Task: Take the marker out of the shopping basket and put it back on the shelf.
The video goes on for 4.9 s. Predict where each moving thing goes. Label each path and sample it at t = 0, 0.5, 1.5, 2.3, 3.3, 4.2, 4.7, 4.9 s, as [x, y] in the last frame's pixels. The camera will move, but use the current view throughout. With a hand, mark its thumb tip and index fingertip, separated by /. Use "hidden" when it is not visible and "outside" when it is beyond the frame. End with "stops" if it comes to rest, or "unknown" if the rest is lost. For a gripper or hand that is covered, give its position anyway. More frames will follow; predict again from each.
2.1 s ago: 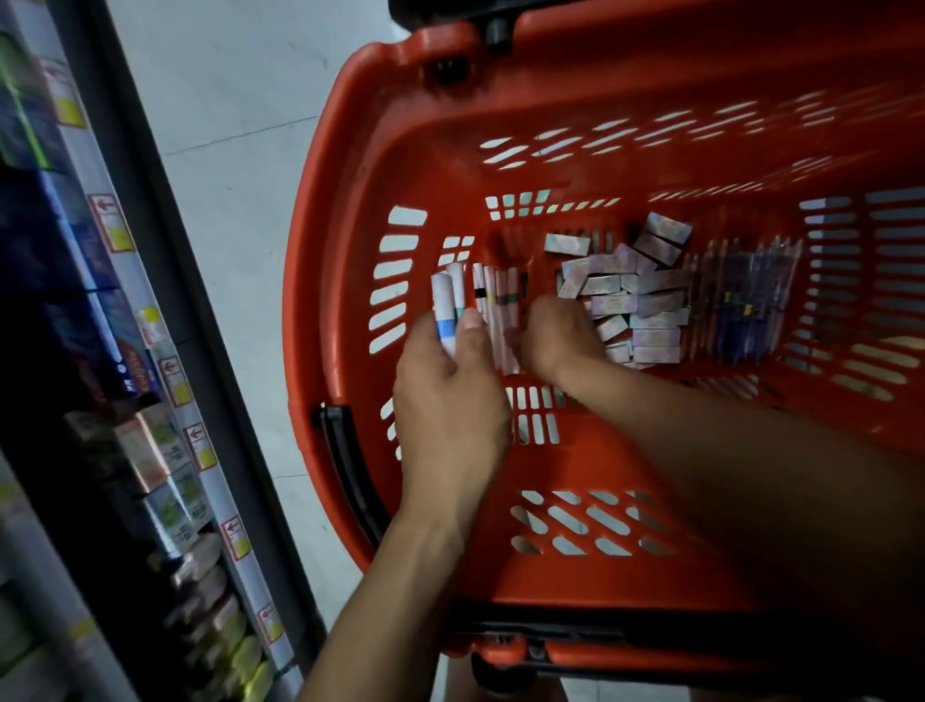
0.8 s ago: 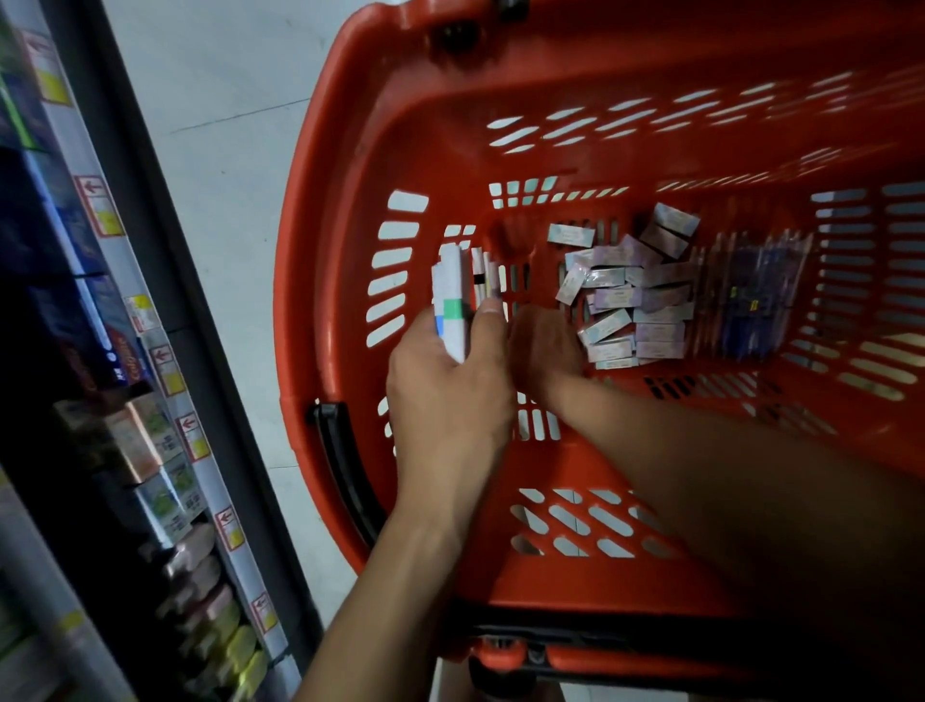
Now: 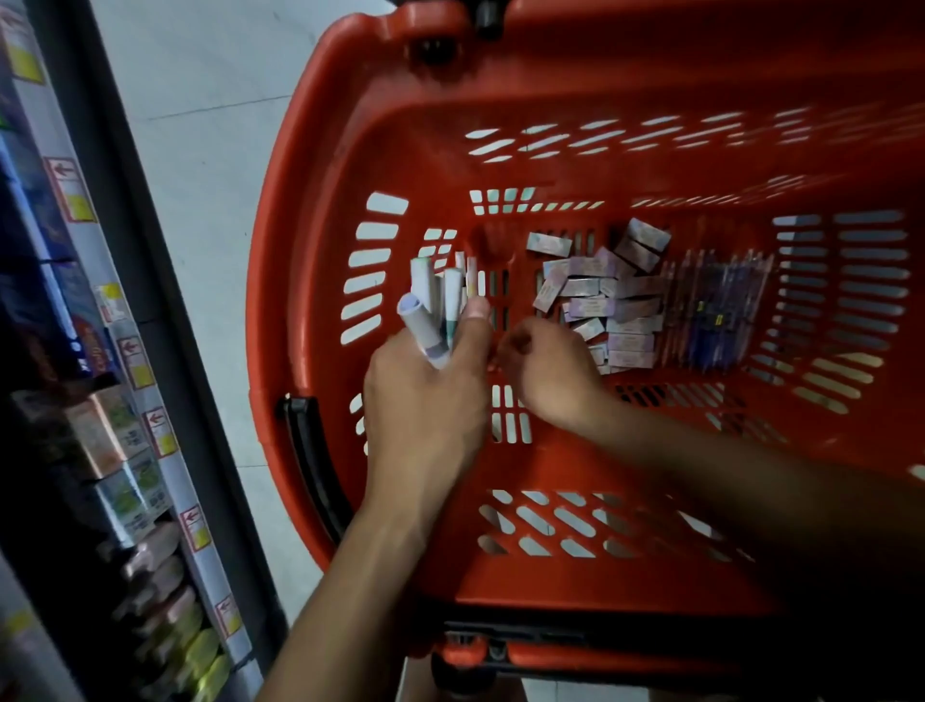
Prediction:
white marker with black band: [460, 278] [460, 278] [460, 278] [518, 314] hidden hidden hidden hidden
white marker with purple band: [426, 333] [457, 323] hidden hidden hidden hidden hidden hidden
white marker with yellow band: hidden hidden [446, 348] [468, 359] hidden hidden hidden hidden
white marker with green band: [423, 290] [436, 312] [424, 327] [432, 330] hidden hidden hidden hidden
left hand: [472, 295]/[471, 372] [493, 312]/[472, 361] [492, 323]/[486, 358] [546, 336]/[516, 377] unknown
right hand: [501, 347]/[499, 357] [482, 320]/[485, 324] [499, 332]/[503, 345] [509, 346]/[535, 353] unknown

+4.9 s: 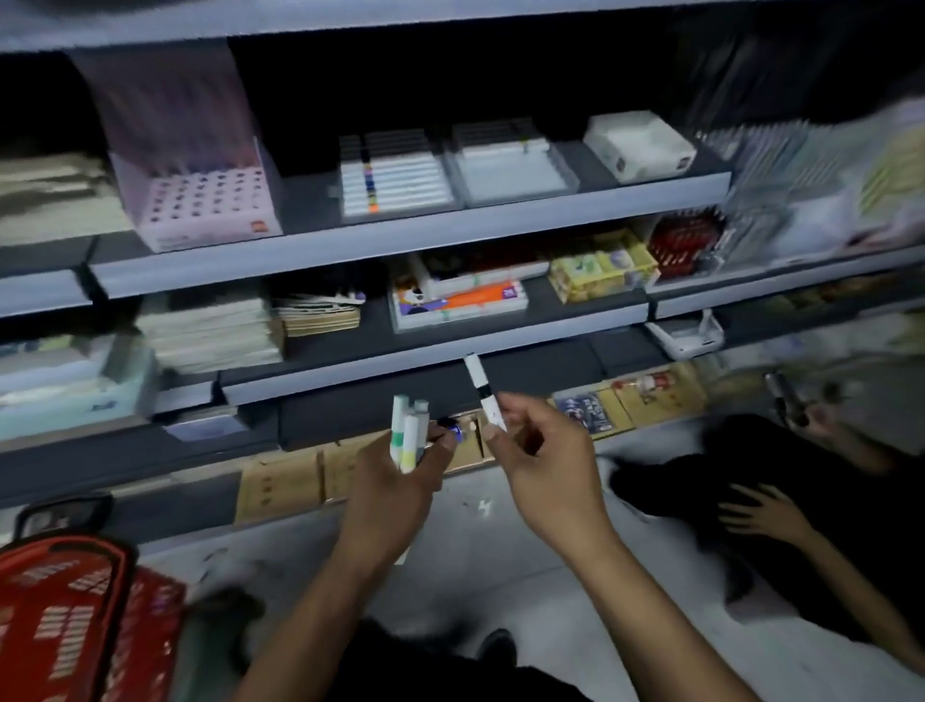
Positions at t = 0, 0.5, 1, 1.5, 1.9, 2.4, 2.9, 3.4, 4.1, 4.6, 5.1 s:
white marker with black band: [488, 401] [534, 302] [502, 172] [532, 86] [513, 100] [519, 97] [545, 37] stops
white marker with purple band: hidden hidden hidden hidden hidden hidden hidden [521, 140] [527, 140] [534, 105] [525, 112]
white marker with yellow band: [409, 446] [431, 352] [437, 239] [462, 204] [481, 215] [481, 213] hidden hidden hidden [448, 197] [440, 189]
white marker with green band: [397, 433] [419, 340] [428, 229] [451, 193] [474, 202] [473, 203] [465, 181] [459, 177] [462, 176] [434, 186] [427, 183]
left hand: [445, 431]/[440, 461] [466, 344]/[474, 351] [469, 237]/[472, 242] [478, 198]/[480, 197] [493, 205]/[480, 206] [491, 209]/[486, 209] [482, 152]/[496, 198] [480, 161]/[498, 207] [480, 161]/[512, 208] [471, 183]/[475, 212] [458, 178]/[460, 203]
right hand: [485, 428]/[485, 404] [526, 332]/[533, 329] [528, 246]/[519, 226] [538, 154]/[527, 145] [522, 155]/[504, 146] [530, 149]/[518, 149] [518, 155]/[509, 155] [489, 179]/[483, 182] [489, 180]/[494, 203] [519, 156]/[517, 139] [521, 170]/[516, 165]

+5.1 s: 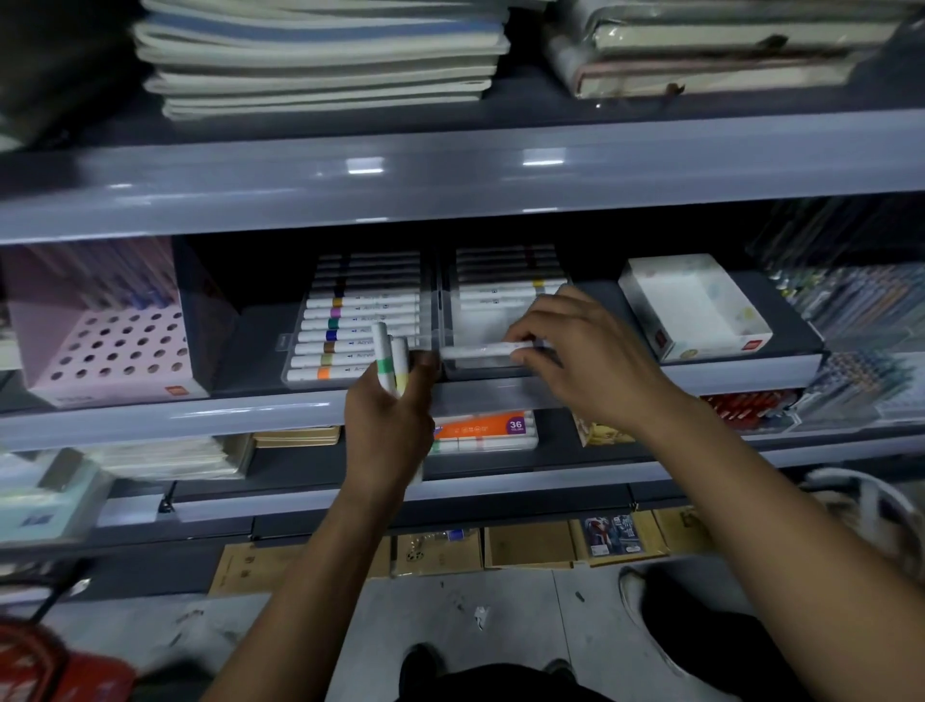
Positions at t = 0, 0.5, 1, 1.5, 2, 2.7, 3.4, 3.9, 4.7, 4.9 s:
white marker with purple band: [491, 350] [499, 311] [496, 314] [497, 312] [513, 322] stops
white marker with yellow band: [402, 371] [407, 378] [405, 377] [406, 375] [427, 416] [456, 427] [478, 378] [493, 320] [503, 332] [503, 332]
white marker with dark teal band: hidden hidden hidden hidden hidden hidden hidden hidden [412, 416] [436, 426]
white marker with green band: [384, 362] [392, 369] [393, 369] [393, 369] [407, 357] [412, 380] [395, 364] [389, 372] [385, 360] [410, 365]
left hand: [427, 358]/[427, 387] [426, 367]/[421, 403] [426, 367]/[421, 401] [426, 366]/[421, 402] [411, 364]/[444, 389] [448, 381]/[467, 419] [429, 364]/[438, 402] [411, 372]/[413, 397] [413, 363]/[419, 389] [436, 362]/[458, 409]
right hand: [515, 350]/[511, 340] [524, 301]/[513, 295] [547, 310]/[535, 306] [548, 318]/[537, 315] [508, 347]/[499, 343] [491, 362]/[485, 365] [498, 369]/[490, 356] [519, 314]/[515, 315] [522, 346]/[508, 338] [458, 365]/[449, 353]

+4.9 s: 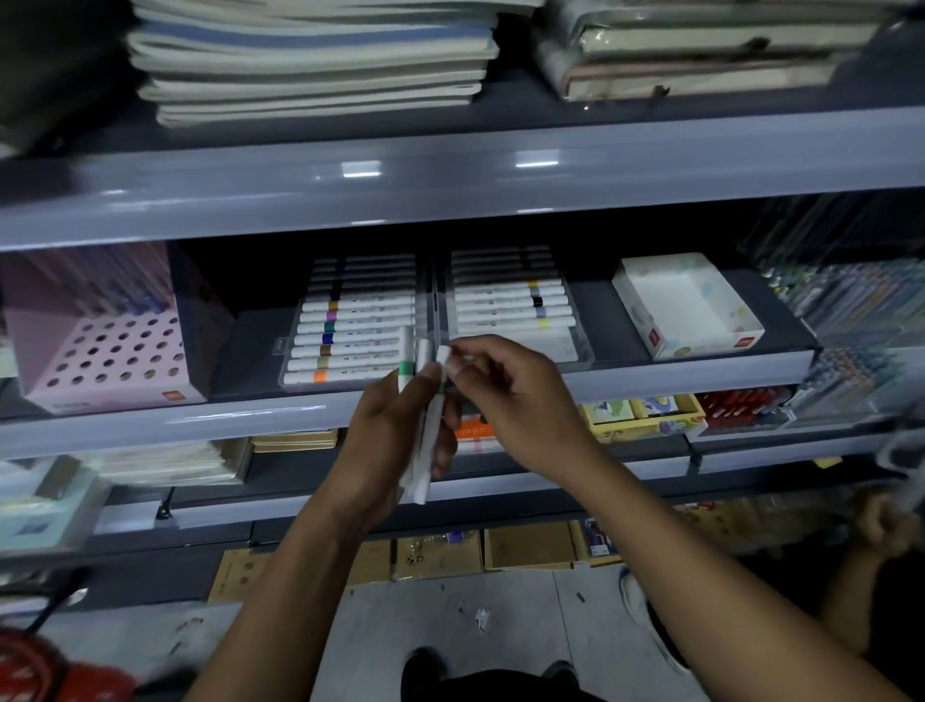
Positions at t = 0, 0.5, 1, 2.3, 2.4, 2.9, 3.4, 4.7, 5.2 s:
white marker with dark teal band: [431, 424] [479, 381] [490, 372] [494, 339] [495, 338] [515, 337] stops
white marker with blue band: [423, 365] [419, 371] [411, 365] hidden hidden hidden [478, 390] [490, 352] [493, 350]
white marker with green band: [406, 366] [402, 381] [395, 367] [391, 373] [391, 372] [434, 388] [396, 387] [398, 371] [396, 374]
left hand: [431, 363]/[454, 409] [426, 380]/[450, 409] [435, 370]/[444, 397] [411, 370]/[417, 404] [412, 368]/[417, 404] [459, 392]/[468, 401] [420, 385]/[440, 401] [411, 368]/[417, 390] [412, 369]/[420, 386]
right hand: [454, 365]/[445, 353] [521, 324]/[535, 360] [504, 374]/[502, 351] [539, 340]/[509, 326] [544, 346]/[513, 328] [462, 371]/[451, 376] [517, 354]/[513, 358] [533, 343]/[515, 340] [551, 364]/[512, 345]

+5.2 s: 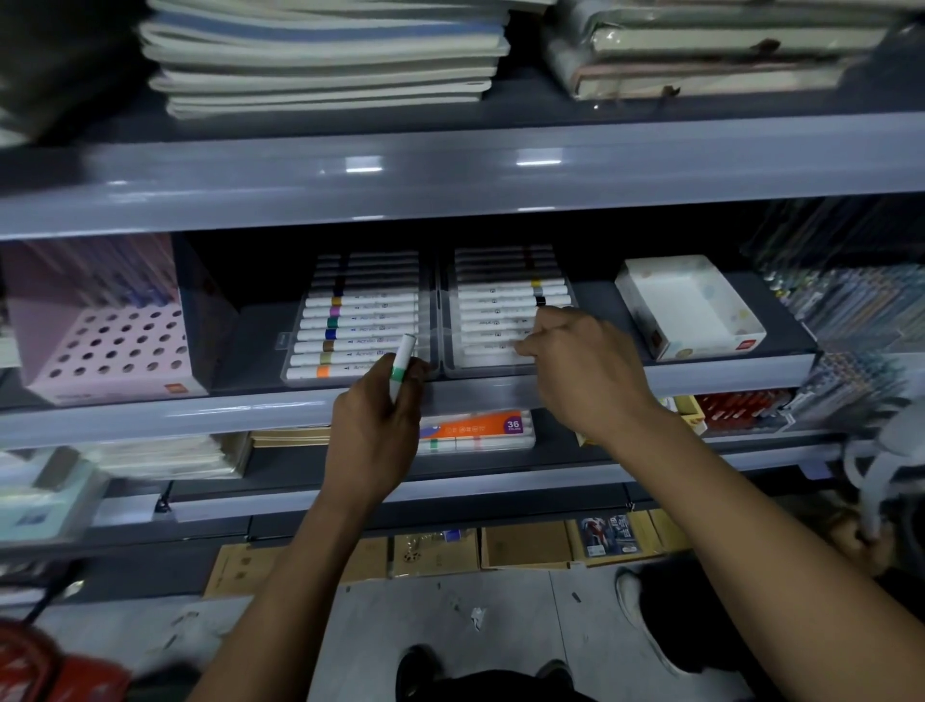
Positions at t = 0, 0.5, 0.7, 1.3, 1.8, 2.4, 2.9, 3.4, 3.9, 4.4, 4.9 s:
white marker with blue band: [496, 349] [518, 350] stops
white marker with green band: [399, 371] [444, 369] [496, 393] [513, 370] [512, 352] [507, 355] [507, 357] [505, 359] hidden hidden hidden
left hand: [415, 366]/[422, 383] [438, 385]/[442, 405] [484, 402]/[494, 424] [452, 378]/[459, 398] [461, 350]/[467, 375] [474, 344]/[469, 359] [463, 352]/[458, 362] [468, 373]/[461, 346] [462, 408]/[456, 383] [418, 517]/[401, 485] outside
right hand: [553, 363]/[515, 343] [525, 393]/[524, 363] [502, 389]/[495, 368] [574, 346]/[565, 374] [560, 359]/[554, 334] [553, 379]/[542, 342] [551, 390]/[549, 348] [539, 406]/[550, 346] [524, 440]/[529, 381] [476, 527]/[475, 475] outside/[238, 654]

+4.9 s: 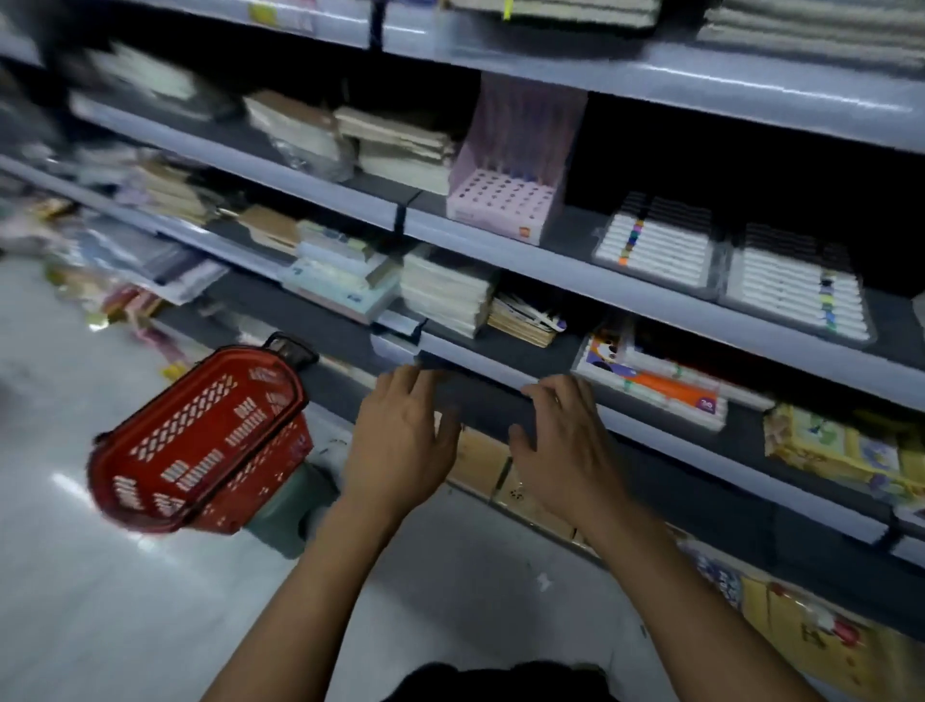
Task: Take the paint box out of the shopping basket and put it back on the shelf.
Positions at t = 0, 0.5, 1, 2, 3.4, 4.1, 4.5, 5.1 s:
left hand: [449, 408]/[438, 380] [169, 468]/[152, 447] [103, 396]/[77, 386] [86, 398]/[77, 395] [224, 460]/[233, 458] [222, 473]/[223, 467] [223, 466]/[229, 461] [218, 474]/[220, 467]
right hand: [516, 425]/[526, 390] [265, 444]/[272, 411] [182, 378]/[182, 360] [170, 372]/[171, 370] [235, 461]/[234, 465] [237, 453]/[240, 452] [233, 459]/[231, 464] [250, 461]/[251, 459]

